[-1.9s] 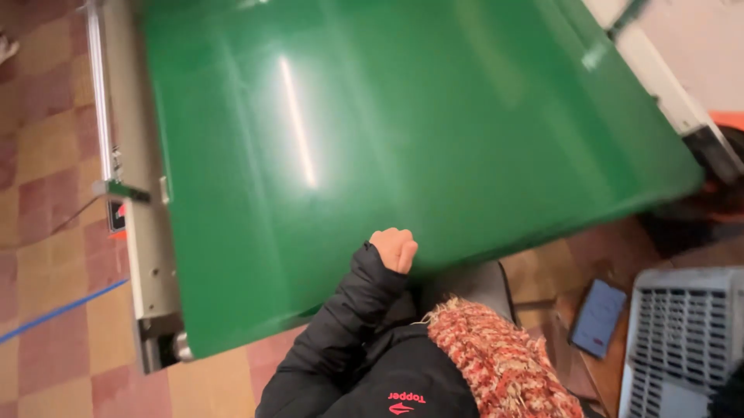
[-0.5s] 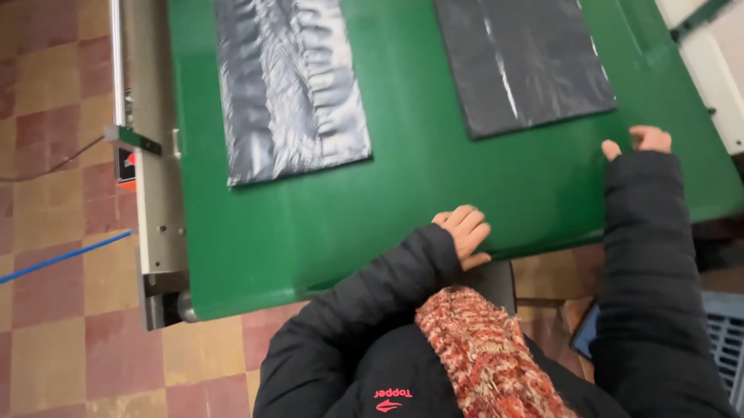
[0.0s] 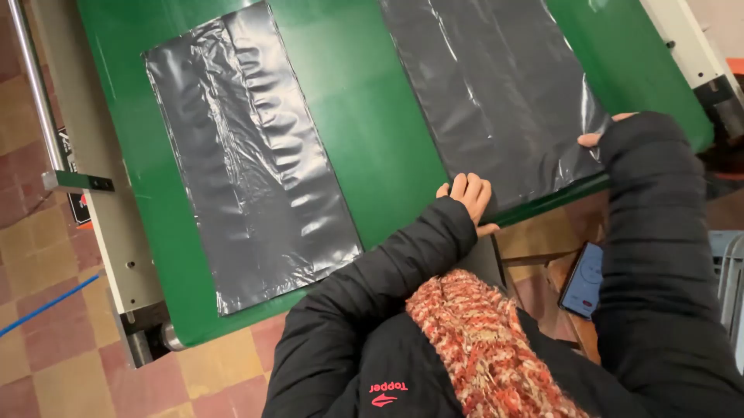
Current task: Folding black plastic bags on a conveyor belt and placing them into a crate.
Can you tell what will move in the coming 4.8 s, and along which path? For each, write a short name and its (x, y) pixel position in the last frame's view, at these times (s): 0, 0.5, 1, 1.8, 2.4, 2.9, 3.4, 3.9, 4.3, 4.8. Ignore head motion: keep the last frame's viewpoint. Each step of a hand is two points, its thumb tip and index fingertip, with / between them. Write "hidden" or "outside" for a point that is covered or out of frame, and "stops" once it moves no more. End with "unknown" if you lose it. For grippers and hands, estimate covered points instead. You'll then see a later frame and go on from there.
black plastic bag: (494, 87) (513, 109) (443, 145) (456, 145) (459, 142) (454, 161) (488, 164) stops
black plastic bag: (250, 157) (250, 157) (250, 157) (250, 157) (250, 157) (250, 157) (93, 201) (53, 213) (137, 245) (273, 182)
left hand: (494, 228)/(484, 183) (474, 225)/(472, 219) (353, 123)/(349, 118) (377, 134)/(413, 134) (409, 195)/(404, 181) (422, 164)/(413, 163) (336, 266)/(322, 215) (285, 244)/(276, 227) (244, 294)/(243, 285) (255, 138)/(245, 136)
right hand: (586, 140)/(612, 114) (658, 133)/(657, 124) (491, 77)/(499, 78) (486, 82)/(492, 62) (478, 185)/(469, 163) (479, 178)/(468, 161) (418, 212)/(414, 193) (301, 233)/(278, 201) (398, 256)/(391, 246) (360, 118)/(364, 97)

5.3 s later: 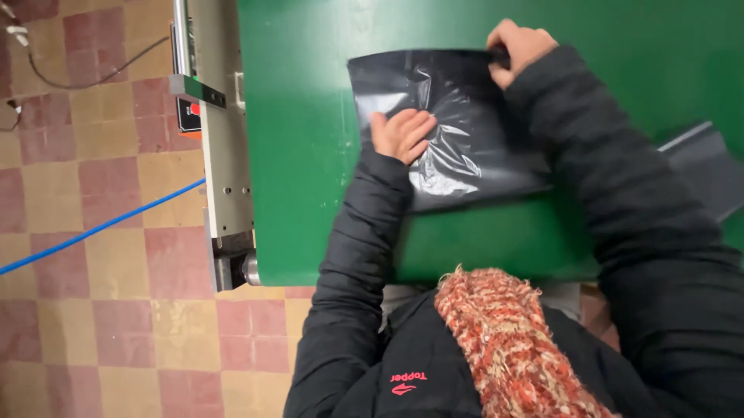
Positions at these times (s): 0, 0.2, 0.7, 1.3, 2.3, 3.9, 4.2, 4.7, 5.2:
black plastic bag: (707, 172) (707, 172) (707, 172) (707, 172) (634, 86) hidden hidden hidden hidden
black plastic bag: (451, 128) (473, 144) (517, 145) (506, 161) (658, 71) outside outside outside hidden
left hand: (390, 116)/(420, 116) (366, 116)/(411, 112) (434, 193)/(429, 185) (461, 149)/(445, 139) (608, 44)/(583, 33) (551, 140)/(524, 164) (566, 148)/(536, 164) (575, 155)/(548, 168) (592, 180)/(567, 174)
right hand: (495, 78)/(497, 62) (545, 151)/(537, 146) (481, 194)/(469, 173) (504, 181)/(500, 160) (665, 82)/(691, 67) outside outside outside outside

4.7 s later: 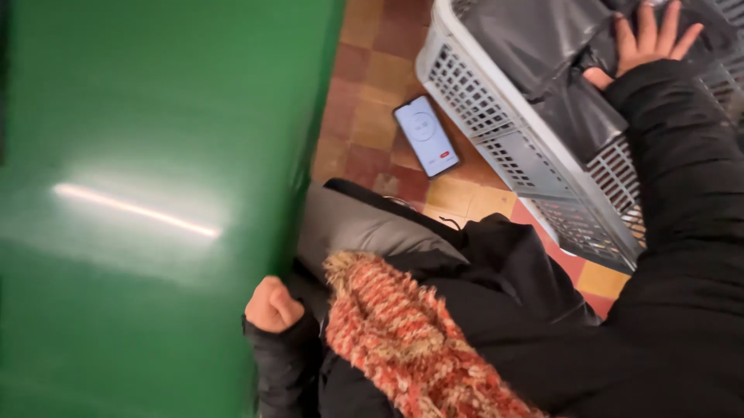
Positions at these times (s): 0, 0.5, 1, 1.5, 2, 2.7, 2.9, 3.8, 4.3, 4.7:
black plastic bag: hidden (132, 154) (192, 133) (184, 145) (242, 230) (216, 223) (212, 243) (221, 250) (182, 323) (182, 323)
left hand: (275, 281)/(284, 295) (310, 272)/(294, 288) (335, 242)/(296, 215) (294, 257)/(285, 256) (152, 305)/(153, 300) (197, 238)/(186, 222) (149, 261)/(187, 220) (229, 212)/(257, 226) (240, 277)/(204, 263) (242, 377)/(214, 376)
right hand: (587, 81)/(626, 24) (375, 113)/(374, 14) (333, 88)/(346, 32) (338, 45)/outside (268, 114)/(238, 100) (200, 137)/(186, 117) (218, 156)/(210, 150) (293, 255)/(272, 256) (319, 219)/(310, 197) (242, 368)/(198, 343)

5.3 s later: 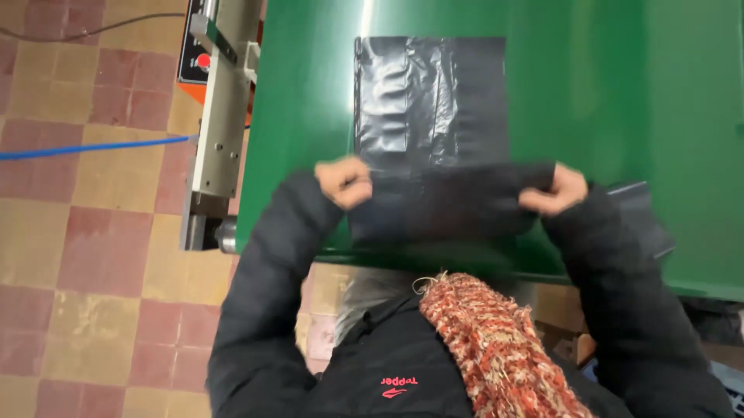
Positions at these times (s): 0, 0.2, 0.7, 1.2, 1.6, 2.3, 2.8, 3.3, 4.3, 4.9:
black plastic bag: (639, 221) (639, 221) (639, 221) (639, 221) (639, 221) (639, 221) (641, 141) (719, 190) hidden hidden
black plastic bag: (432, 151) (442, 132) (440, 139) (434, 127) (449, 119) (479, 140) (637, 136) (674, 179) hidden hidden
left hand: (369, 187)/(364, 179) (382, 84)/(373, 80) (383, 80)/(370, 76) (330, 105)/(381, 116) (389, 174)/(386, 170) (447, 131)/(429, 124) (582, 115)/(566, 102) (637, 171)/(645, 152) (578, 197)/(562, 196) (581, 239)/(571, 234)
right hand: (523, 199)/(518, 179) (511, 104)/(512, 80) (476, 96)/(489, 71) (495, 147)/(490, 143) (460, 170)/(448, 145) (474, 168)/(470, 169) (626, 147)/(661, 124) (634, 174)/(646, 143) (684, 292)/(688, 270) (563, 233)/(548, 221)

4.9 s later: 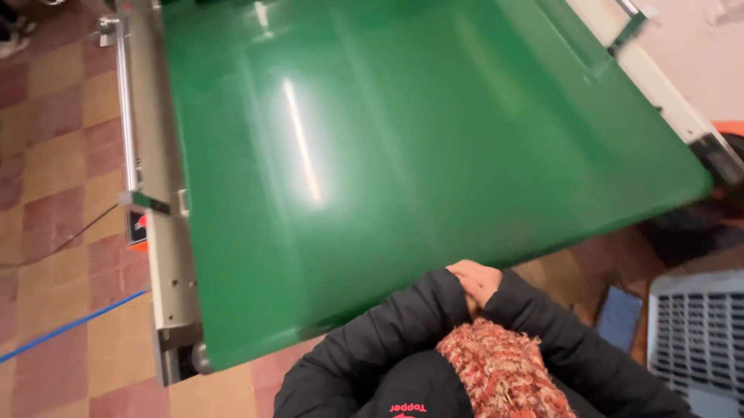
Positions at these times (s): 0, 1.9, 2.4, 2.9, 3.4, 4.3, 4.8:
black plastic bag: hidden (515, 171) (519, 197) (491, 169) (486, 176) (503, 212) (505, 211)
left hand: (491, 278)/(483, 274) (509, 294)/(507, 267) (471, 291)/(475, 279) (425, 123)/(418, 113) (446, 154)/(435, 142) (447, 258)/(446, 250) (473, 205)/(458, 202)

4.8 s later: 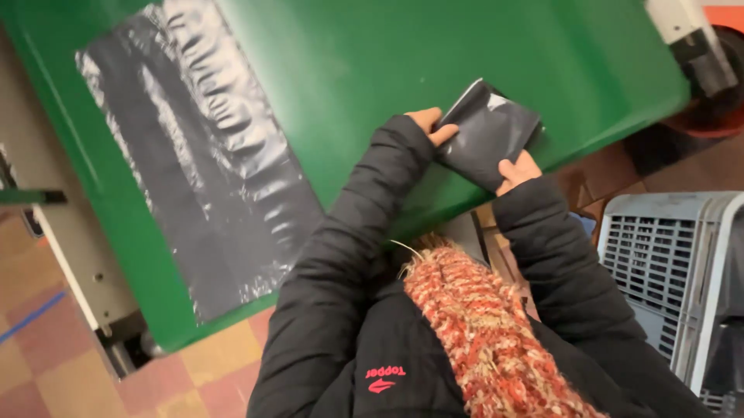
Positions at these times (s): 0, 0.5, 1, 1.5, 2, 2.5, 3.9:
black plastic bag: (488, 135) (477, 150) stops
black plastic bag: (200, 157) (200, 157) (224, 144) (294, 128) (313, 136) (289, 152) (347, 153)
left hand: (454, 131)/(438, 129) (343, 244)/(326, 191) (279, 239)/(275, 222) (249, 99)/(245, 95) (273, 112)/(263, 105) (227, 150)/(274, 140) (319, 149)/(306, 138)
right hand: (502, 161)/(499, 141) (377, 228)/(370, 183) (368, 202)/(362, 193) (386, 80)/(383, 60) (367, 86)/(371, 62) (367, 147)/(359, 146) (365, 191)/(368, 173)

